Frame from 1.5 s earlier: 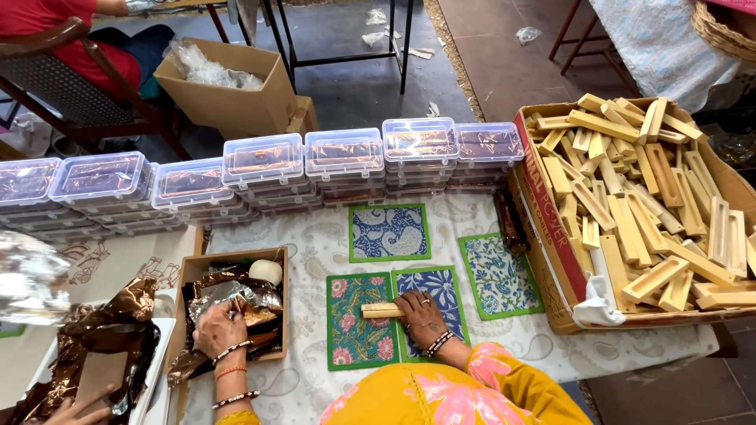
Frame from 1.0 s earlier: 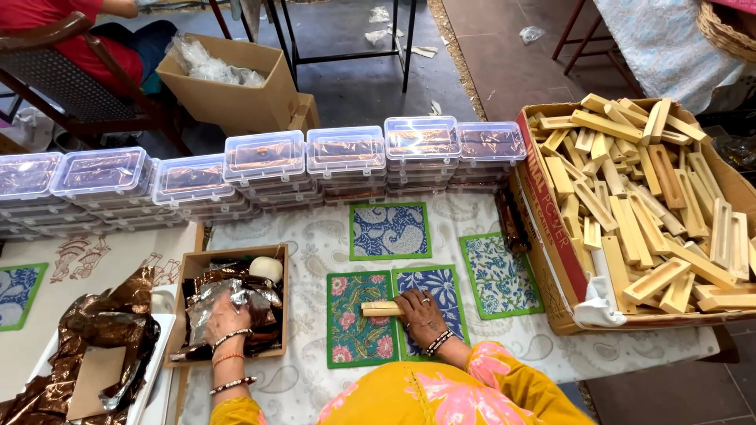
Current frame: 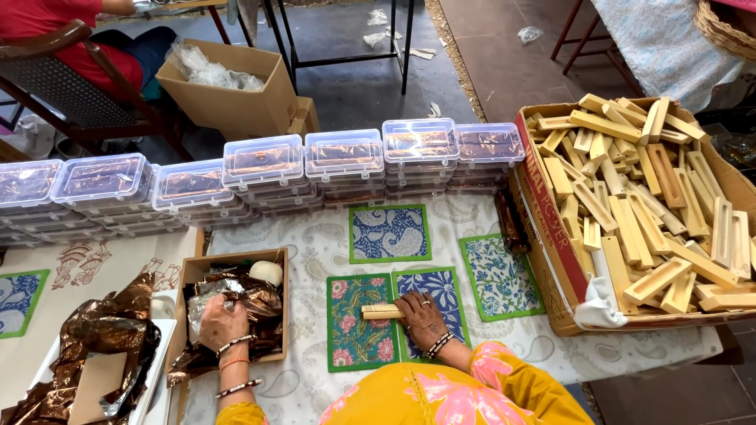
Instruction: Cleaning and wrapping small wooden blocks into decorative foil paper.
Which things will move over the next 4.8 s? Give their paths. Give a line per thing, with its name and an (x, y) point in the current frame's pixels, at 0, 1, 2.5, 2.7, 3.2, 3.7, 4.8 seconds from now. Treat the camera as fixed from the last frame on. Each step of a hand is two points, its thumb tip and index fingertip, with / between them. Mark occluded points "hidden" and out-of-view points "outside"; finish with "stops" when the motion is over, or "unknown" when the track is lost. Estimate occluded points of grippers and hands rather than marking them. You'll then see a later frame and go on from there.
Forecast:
copper and silver foil sheet: (220, 301) (223, 295) (237, 300) (238, 290) (231, 301) (235, 304) (227, 308)
left hand: (239, 303)/(228, 297) (246, 288)/(236, 285) (226, 324)/(224, 321) (221, 317)/(216, 315) (227, 306)/(210, 298) (253, 322)/(235, 289) (225, 324)/(222, 317)

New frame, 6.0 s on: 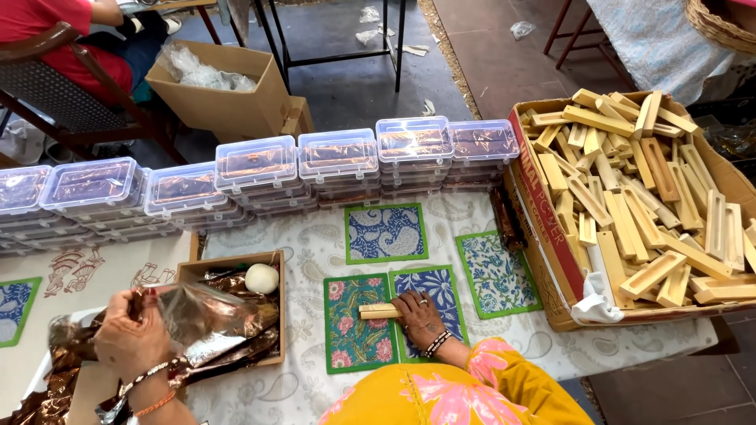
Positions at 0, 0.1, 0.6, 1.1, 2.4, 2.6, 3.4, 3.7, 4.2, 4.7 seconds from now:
small pale wooden block: (382, 311) (381, 311) (384, 311) (391, 299) (392, 279) (391, 278) (359, 281) (350, 296) (331, 318) (335, 327)
copper and silver foil sheet: (189, 312) (150, 284) (332, 287) (327, 280) (335, 251) (341, 266) (321, 246) (331, 258) (321, 272) (336, 283)
left hand: (148, 292)/(142, 301) (179, 273)/(163, 279) (369, 312)/(370, 305) (369, 287)/(360, 287) (375, 299)/(379, 287) (375, 305)/(382, 285) (327, 255)/(341, 253) (326, 264)/(295, 258) (316, 260)/(318, 252) (328, 272)/(339, 266)
right hand: (399, 319)/(394, 301) (398, 319)/(394, 301) (398, 319)/(392, 301) (409, 311)/(405, 293) (396, 286)/(387, 281) (395, 287)/(387, 280) (365, 307)/(367, 287) (366, 312)/(367, 287) (353, 330)/(346, 306) (359, 337)/(350, 315)

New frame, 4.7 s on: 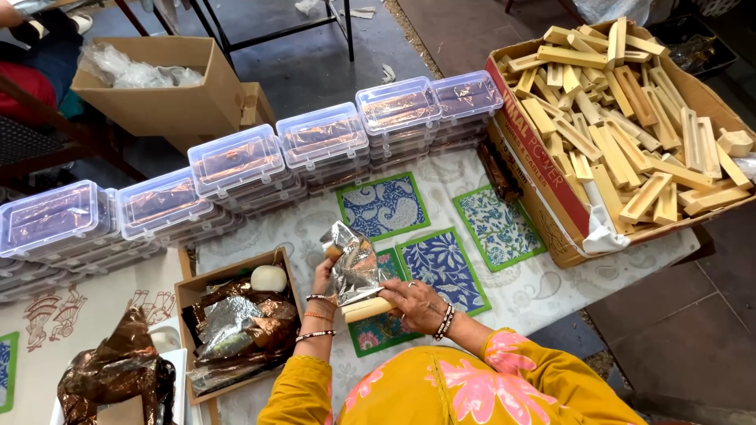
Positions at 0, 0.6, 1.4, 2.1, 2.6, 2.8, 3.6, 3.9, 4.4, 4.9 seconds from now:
small pale wooden block: (369, 308) (407, 252) (386, 258) (377, 269) (388, 279) (396, 274) (403, 258) (404, 257) (398, 269) (411, 254)
copper and silver foil sheet: (353, 266) (322, 259) (365, 268) (378, 304) (374, 261) (380, 247) (380, 244) (382, 239) (386, 235) (353, 232)
left hand: (338, 258)/(347, 250) (361, 252)/(388, 249) (363, 268)/(359, 263) (381, 285)/(377, 275) (335, 242)/(360, 242) (357, 262)/(343, 245) (372, 260)/(366, 269) (375, 271)/(370, 258) (368, 268)/(375, 251) (384, 275)/(380, 252)
right hand: (393, 313)/(381, 293) (413, 251)/(390, 250) (397, 266)/(385, 256) (390, 285)/(382, 271) (408, 287)/(402, 271) (412, 282)/(408, 266) (416, 270)/(414, 254) (417, 269)/(416, 252) (413, 277)/(410, 260) (426, 265)/(424, 248)

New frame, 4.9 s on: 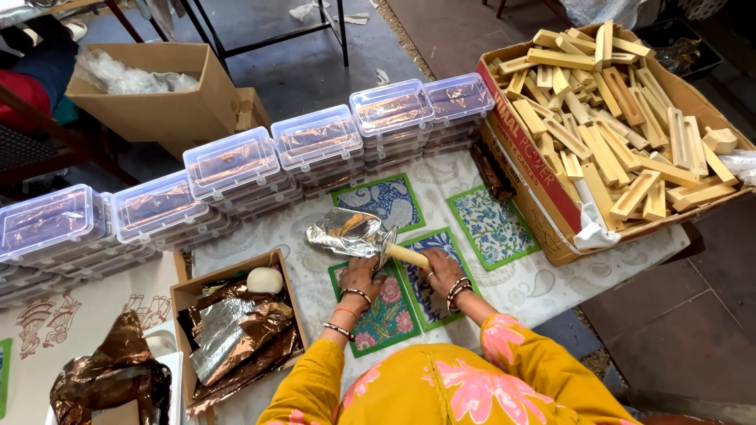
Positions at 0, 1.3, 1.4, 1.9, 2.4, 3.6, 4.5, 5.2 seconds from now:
small pale wooden block: (409, 256) (419, 246) (417, 244) (403, 253) (407, 255) (416, 263) (382, 251) (402, 237)
copper and silver foil sheet: (351, 235) (354, 245) (359, 246) (378, 259) (372, 251) (382, 250) (373, 246) (379, 252)
left hand: (383, 278)/(378, 255) (368, 283)/(380, 276) (371, 284)/(383, 276) (381, 293)/(389, 288) (379, 286)/(388, 283) (392, 289)/(386, 254) (403, 292)/(394, 261) (415, 297)/(404, 259)
right hand: (424, 268)/(422, 250) (422, 247)/(412, 251) (421, 247)/(411, 251) (408, 256)/(397, 259) (412, 257)/(403, 260) (418, 264)/(412, 267) (386, 262)/(387, 260) (405, 246)/(402, 243)

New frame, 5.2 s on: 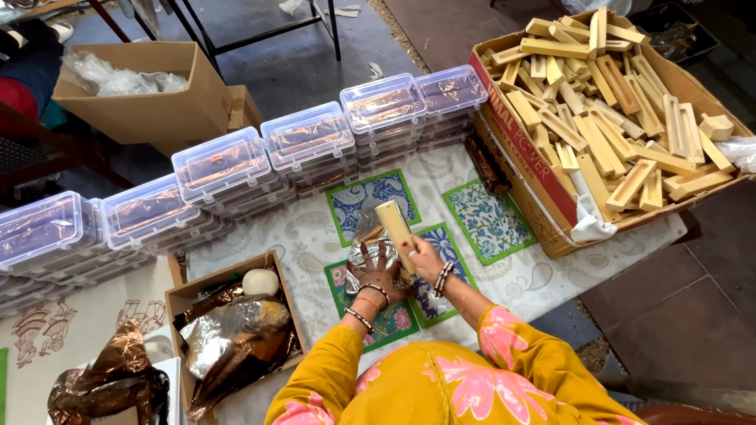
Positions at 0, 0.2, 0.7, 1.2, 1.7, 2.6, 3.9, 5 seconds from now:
small pale wooden block: (398, 234) (384, 249) (415, 237) (377, 258) (391, 263) (393, 283) (382, 266) (395, 266)
left hand: (413, 294)/(401, 256) (411, 289)/(391, 253) (391, 271)/(393, 263) (403, 285)/(391, 256) (387, 278)/(385, 262) (390, 290)/(386, 281) (402, 305)/(392, 280) (378, 271)/(377, 269)
right hand: (402, 243)/(399, 240) (387, 254)/(383, 255) (416, 241)/(413, 245) (384, 269)/(381, 260) (406, 276)/(406, 263) (402, 293)/(396, 273) (411, 282)/(403, 271) (412, 273)/(409, 258)

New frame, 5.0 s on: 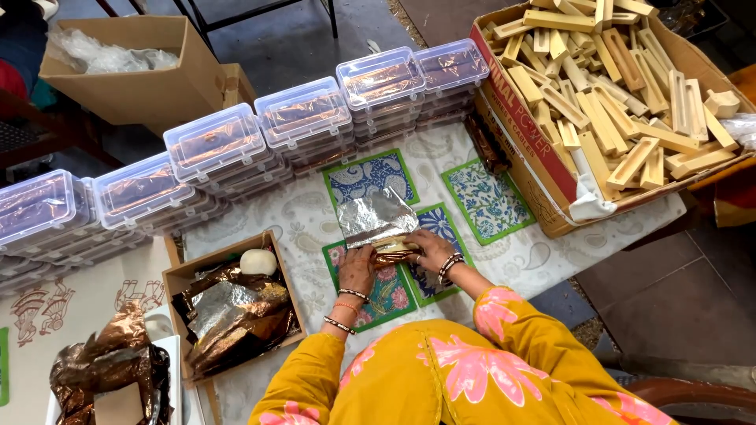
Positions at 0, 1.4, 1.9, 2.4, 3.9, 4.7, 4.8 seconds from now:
small pale wooden block: (391, 248) (386, 250) (385, 255) (383, 268) (394, 255) (399, 249) (398, 248)
left hand: (374, 253)/(373, 251) (369, 277)/(378, 265) (378, 262)/(376, 253) (381, 276)/(381, 262) (376, 268)/(385, 256) (381, 260)/(384, 253) (380, 260)/(383, 253)
right hand: (409, 255)/(405, 241) (409, 250)/(395, 237) (395, 261)/(391, 251) (402, 266)/(393, 255) (407, 260)/(407, 254) (427, 259)/(424, 250) (435, 252)/(433, 247)

